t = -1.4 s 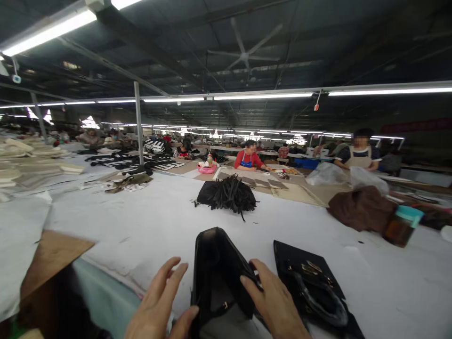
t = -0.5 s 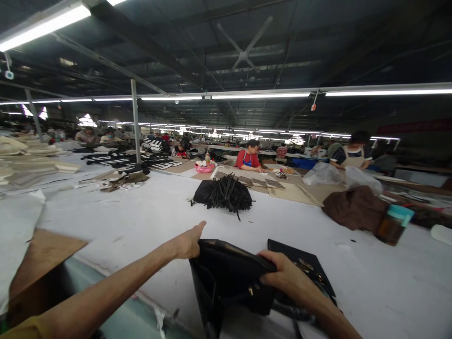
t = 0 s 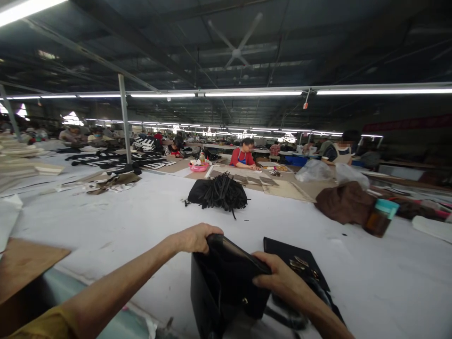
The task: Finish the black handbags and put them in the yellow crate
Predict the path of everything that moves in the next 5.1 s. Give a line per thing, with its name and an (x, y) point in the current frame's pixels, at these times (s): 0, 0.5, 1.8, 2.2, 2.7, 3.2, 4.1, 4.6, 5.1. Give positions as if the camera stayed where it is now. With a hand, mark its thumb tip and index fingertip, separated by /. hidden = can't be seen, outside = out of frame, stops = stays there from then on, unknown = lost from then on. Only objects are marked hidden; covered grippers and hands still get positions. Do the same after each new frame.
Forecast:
left hand: (206, 255)/(221, 246) (211, 261)/(220, 257) (211, 256)/(217, 253) (240, 260)/(246, 258) (239, 266)/(242, 271) (239, 269)/(241, 270) (232, 256)/(235, 261) (203, 254)/(219, 240) (204, 255)/(215, 255)
right hand: (263, 283)/(252, 273) (269, 273)/(258, 262) (263, 259)/(256, 246) (259, 263)/(255, 260) (266, 265)/(258, 259) (260, 268)/(250, 260) (260, 267)/(252, 269) (264, 262)/(259, 259) (267, 259)/(256, 251)

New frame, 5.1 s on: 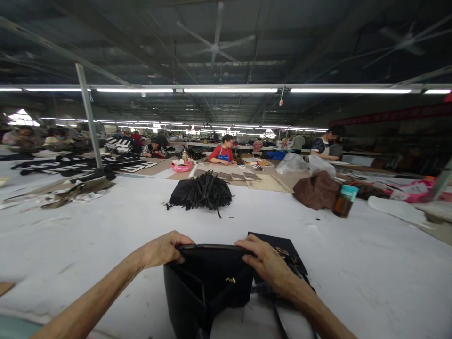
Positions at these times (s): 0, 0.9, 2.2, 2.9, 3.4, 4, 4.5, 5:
open black handbag with straps: (207, 287) (205, 287) (203, 288) (199, 294) (207, 301) (219, 300) (211, 305) (209, 302)
left hand: (181, 265)/(194, 262) (183, 266)/(197, 261) (189, 253)/(188, 261) (175, 266)/(184, 247) (172, 258)/(184, 255) (196, 247)/(203, 248) (188, 285)/(176, 252) (168, 293)/(182, 276)
right hand: (248, 257)/(236, 251) (237, 248)/(239, 258) (223, 246)/(230, 252) (195, 249)/(195, 251) (206, 253)/(209, 255) (211, 251)/(215, 250) (207, 245)/(209, 248) (226, 252)/(230, 257)

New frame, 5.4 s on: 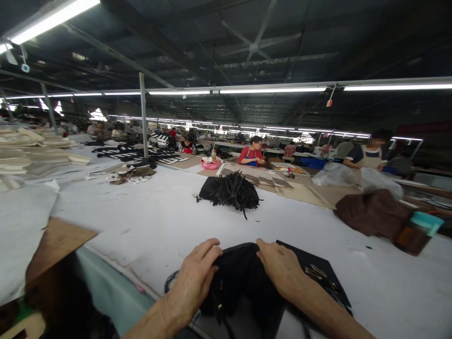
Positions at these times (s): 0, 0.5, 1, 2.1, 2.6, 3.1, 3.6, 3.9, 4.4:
open black handbag with straps: (242, 292) (242, 290) (243, 288) (240, 296) (237, 293) (240, 292) (237, 292) (236, 295) (254, 307)
left hand: (212, 266)/(225, 258) (222, 253)/(225, 264) (223, 250)/(224, 262) (224, 254)/(226, 262) (206, 268)/(211, 257) (216, 252)/(218, 264) (207, 265)/(208, 282) (216, 259)/(215, 247) (231, 244)/(228, 255)
right hand: (262, 254)/(261, 255) (255, 249)/(248, 244) (249, 242)/(252, 249) (235, 250)/(240, 256) (227, 246)/(236, 259) (249, 245)/(254, 255) (240, 239)/(237, 240) (239, 244)/(237, 242) (257, 258)/(261, 256)

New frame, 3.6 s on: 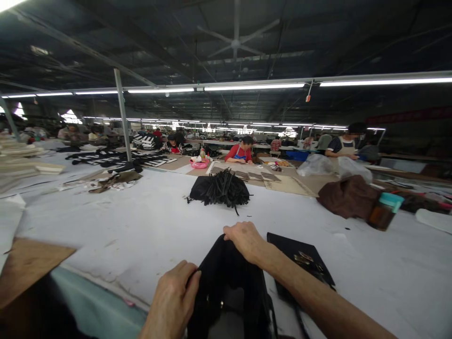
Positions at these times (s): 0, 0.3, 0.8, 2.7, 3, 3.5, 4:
open black handbag with straps: (230, 292) (229, 295) (247, 304) (201, 284) (205, 282) (237, 277) (212, 294)
left hand: (197, 269)/(199, 287) (206, 262)/(206, 249) (222, 244)/(220, 255) (183, 252)/(181, 234) (191, 253)/(185, 227) (152, 260)/(173, 246) (249, 301)/(254, 317)
right hand: (230, 237)/(228, 238) (230, 243)/(228, 241) (248, 254)/(252, 251) unknown

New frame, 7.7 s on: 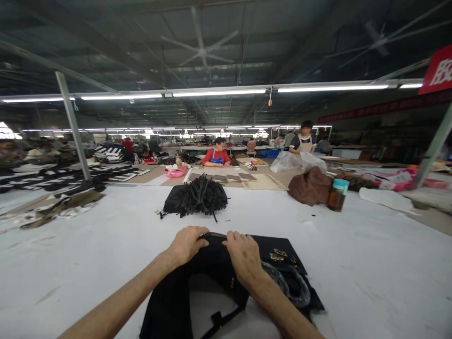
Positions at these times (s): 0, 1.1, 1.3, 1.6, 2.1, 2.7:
open black handbag with straps: (198, 287) (202, 285) (201, 287) (206, 289) (221, 302) (218, 301)
left hand: (205, 242)/(209, 238) (211, 239)/(210, 243) (210, 240)/(208, 244) (205, 245)/(207, 241) (200, 266)/(208, 254) (203, 258)/(210, 257)
right hand: (228, 241)/(229, 243) (230, 241)/(234, 250) (231, 240)/(235, 249) (236, 243)/(242, 256) (262, 281)/(256, 272) (228, 251)/(230, 258)

